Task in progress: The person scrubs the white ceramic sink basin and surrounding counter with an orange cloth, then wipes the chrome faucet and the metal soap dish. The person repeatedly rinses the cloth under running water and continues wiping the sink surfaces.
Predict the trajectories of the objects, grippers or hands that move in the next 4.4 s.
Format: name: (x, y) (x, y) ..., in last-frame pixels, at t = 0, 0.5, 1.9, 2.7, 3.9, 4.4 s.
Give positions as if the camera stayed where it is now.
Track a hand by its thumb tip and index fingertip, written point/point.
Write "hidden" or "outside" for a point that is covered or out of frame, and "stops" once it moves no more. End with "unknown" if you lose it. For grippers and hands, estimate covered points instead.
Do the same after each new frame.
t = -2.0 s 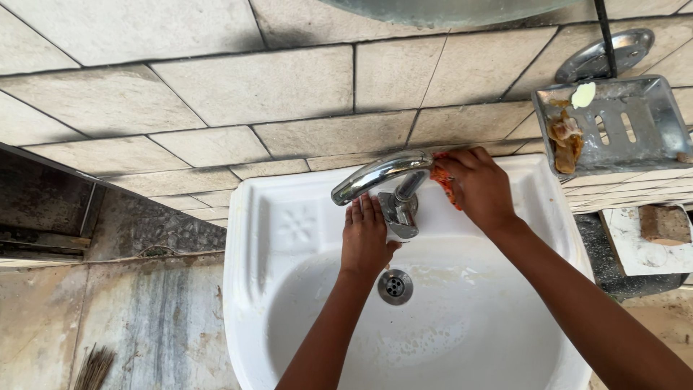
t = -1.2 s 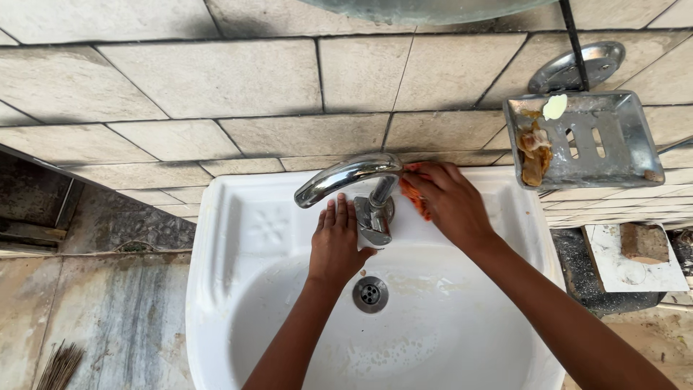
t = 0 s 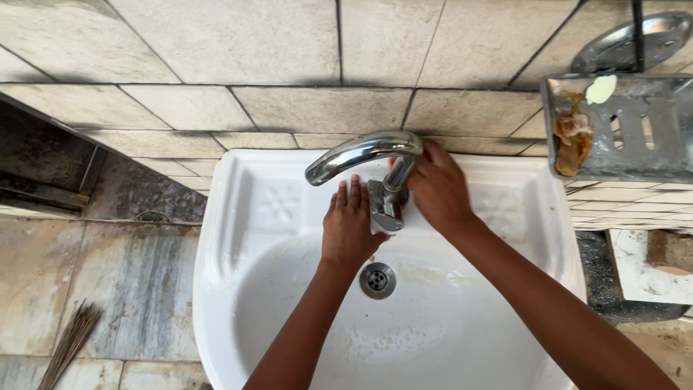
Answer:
orange patterned cloth: (395, 165) (389, 164) (435, 176) (431, 181) (398, 166) (443, 153)
right hand: (417, 174)/(407, 159) (413, 173)/(407, 160) (445, 170)/(427, 153) (444, 174)/(427, 158) (424, 178)/(420, 170) (427, 184)/(412, 173)

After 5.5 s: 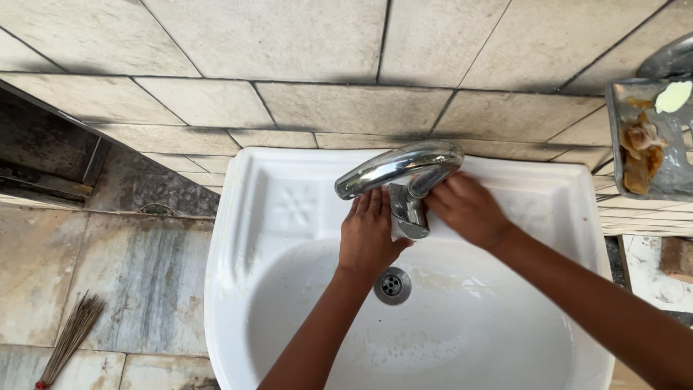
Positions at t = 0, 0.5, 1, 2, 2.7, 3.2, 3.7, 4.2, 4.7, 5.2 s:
orange patterned cloth: hidden (439, 198) (456, 285) (352, 193) (379, 184) (355, 192) (375, 193) (378, 164) (317, 186) (446, 279)
left hand: (409, 242)/(381, 187) (412, 241)/(387, 187) (427, 293)/(426, 258) (343, 213)/(350, 179) (385, 179)/(385, 152) (364, 184)/(366, 156) (382, 194)/(378, 180) (379, 197)/(373, 177) (319, 200)/(320, 175) (446, 281)/(439, 272)
right hand: (439, 200)/(430, 188) (461, 205)/(445, 186) (474, 278)/(446, 263) (475, 240)/(484, 210) (466, 194)/(474, 157) (456, 198)/(463, 160) (456, 184)/(470, 159) (454, 183)/(471, 157) (473, 195)/(477, 172) (471, 289)/(438, 271)

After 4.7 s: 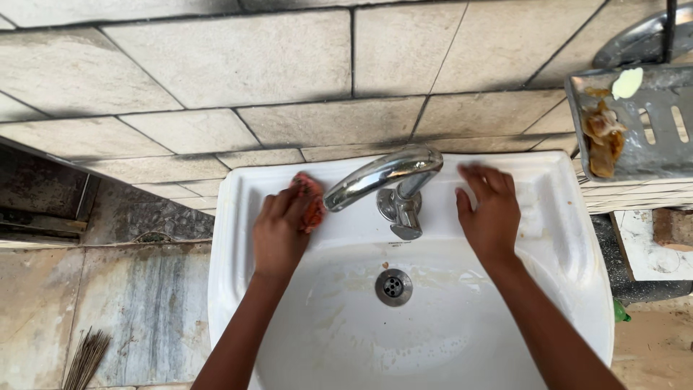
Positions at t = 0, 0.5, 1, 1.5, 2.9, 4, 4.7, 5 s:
orange patterned cloth: (310, 202) (444, 276) (459, 196) (434, 216) (513, 228) (508, 190) (512, 194) (507, 218)
left hand: (313, 214)/(311, 190) (443, 278)/(436, 270) (395, 259)/(390, 229) (401, 242)/(380, 218) (434, 239)/(446, 215) (445, 233)/(451, 209) stops
right hand: (459, 192)/(460, 170) (468, 282)/(436, 269) (473, 218)/(458, 195) (454, 243)/(431, 222) (510, 243)/(510, 220) (513, 200)/(509, 195) (520, 209)/(515, 205) (505, 227)/(497, 220)

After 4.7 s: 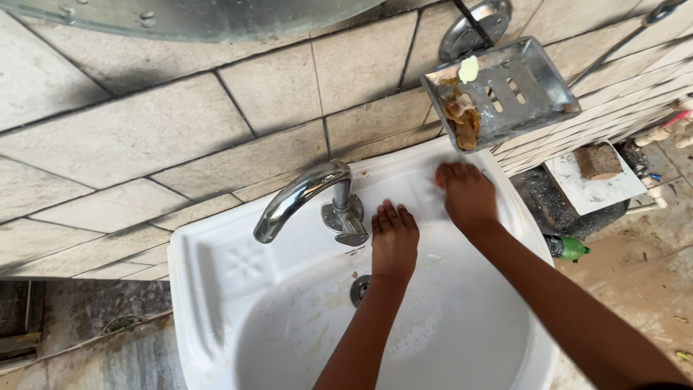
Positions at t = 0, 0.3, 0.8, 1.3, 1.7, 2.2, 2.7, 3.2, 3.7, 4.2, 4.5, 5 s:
orange patterned cloth: (442, 175) (442, 199) (416, 281) (421, 291) (426, 288) (400, 289) (402, 296) (403, 294) (414, 287) (451, 170) (444, 199) (439, 189)
curved chrome faucet spout: (302, 192) (302, 192) (302, 192) (361, 182) (367, 166) (383, 201) stops
chrome faucet handle: (352, 235) (352, 235) (352, 235) hidden hidden hidden (375, 195) (389, 196) (375, 196) stops
left hand: (400, 229)/(396, 206) (400, 228)/(396, 204) (334, 228)/(306, 200) (359, 203)/(372, 197) (403, 176)/(411, 170) (402, 199)/(389, 199) (375, 202)/(379, 210) (393, 183)/(404, 179) (353, 217)/(364, 219) (384, 248)/(386, 224) (382, 236)/(380, 218) (375, 236)/(380, 223)
right hand: (453, 187)/(447, 185) (443, 208)/(434, 203) (413, 270)/(405, 261) (423, 276)/(415, 269) (412, 270)/(406, 242) (395, 269)/(381, 258) (409, 276)/(400, 265) (408, 276)/(395, 272) (424, 266)/(402, 255) (450, 179)/(449, 152) (455, 223)/(428, 209) (448, 200)/(433, 178)

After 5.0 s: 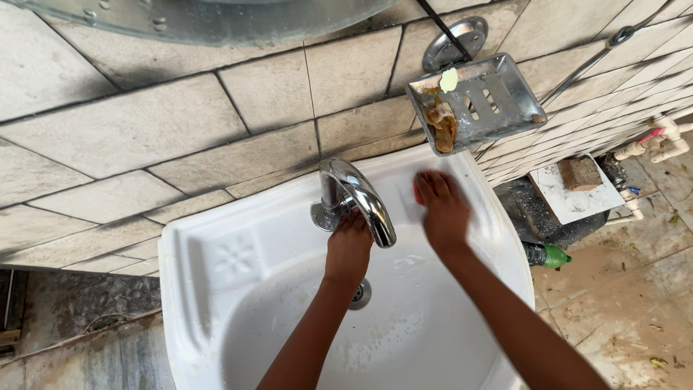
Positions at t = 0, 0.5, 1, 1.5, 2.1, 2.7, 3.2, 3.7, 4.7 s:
orange patterned cloth: (422, 188) (398, 185) (405, 195) (398, 176) (424, 165) (405, 159) (467, 174) (488, 210) (505, 218)
left hand: (360, 232)/(365, 220) (359, 233)/(367, 217) (360, 230)/(364, 214) (371, 224)/(370, 203) (384, 234)/(374, 198) (389, 234)/(378, 197) (399, 231)/(389, 190) (409, 227)/(406, 183) (425, 236)/(421, 180)
right hand: (430, 199)/(417, 177) (413, 210)/(398, 192) (417, 211)/(400, 194) (407, 192)/(403, 165) (426, 171)/(420, 154) (410, 168)/(401, 155) (484, 192)/(460, 183) (510, 224)/(486, 209) (509, 229)/(497, 201)

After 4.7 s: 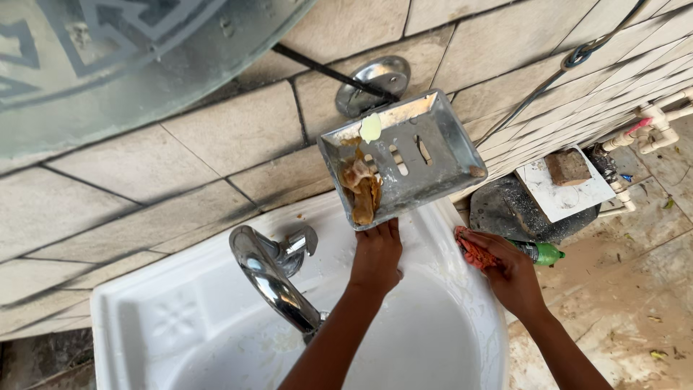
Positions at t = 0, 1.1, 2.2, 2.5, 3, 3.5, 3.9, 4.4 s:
orange patterned cloth: (476, 251) (484, 254) (473, 240) (458, 201) (464, 220) (471, 231) (480, 252) (476, 245)
left hand: (396, 271)/(385, 212) (392, 261)/(397, 208) stops
right hand: (482, 261)/(466, 233) (487, 257)/(471, 238) (482, 268)/(457, 214) (468, 215)/(451, 185) (469, 233)/(452, 203) (471, 244)/(459, 218) (491, 260)/(464, 232) (475, 253)/(459, 230)

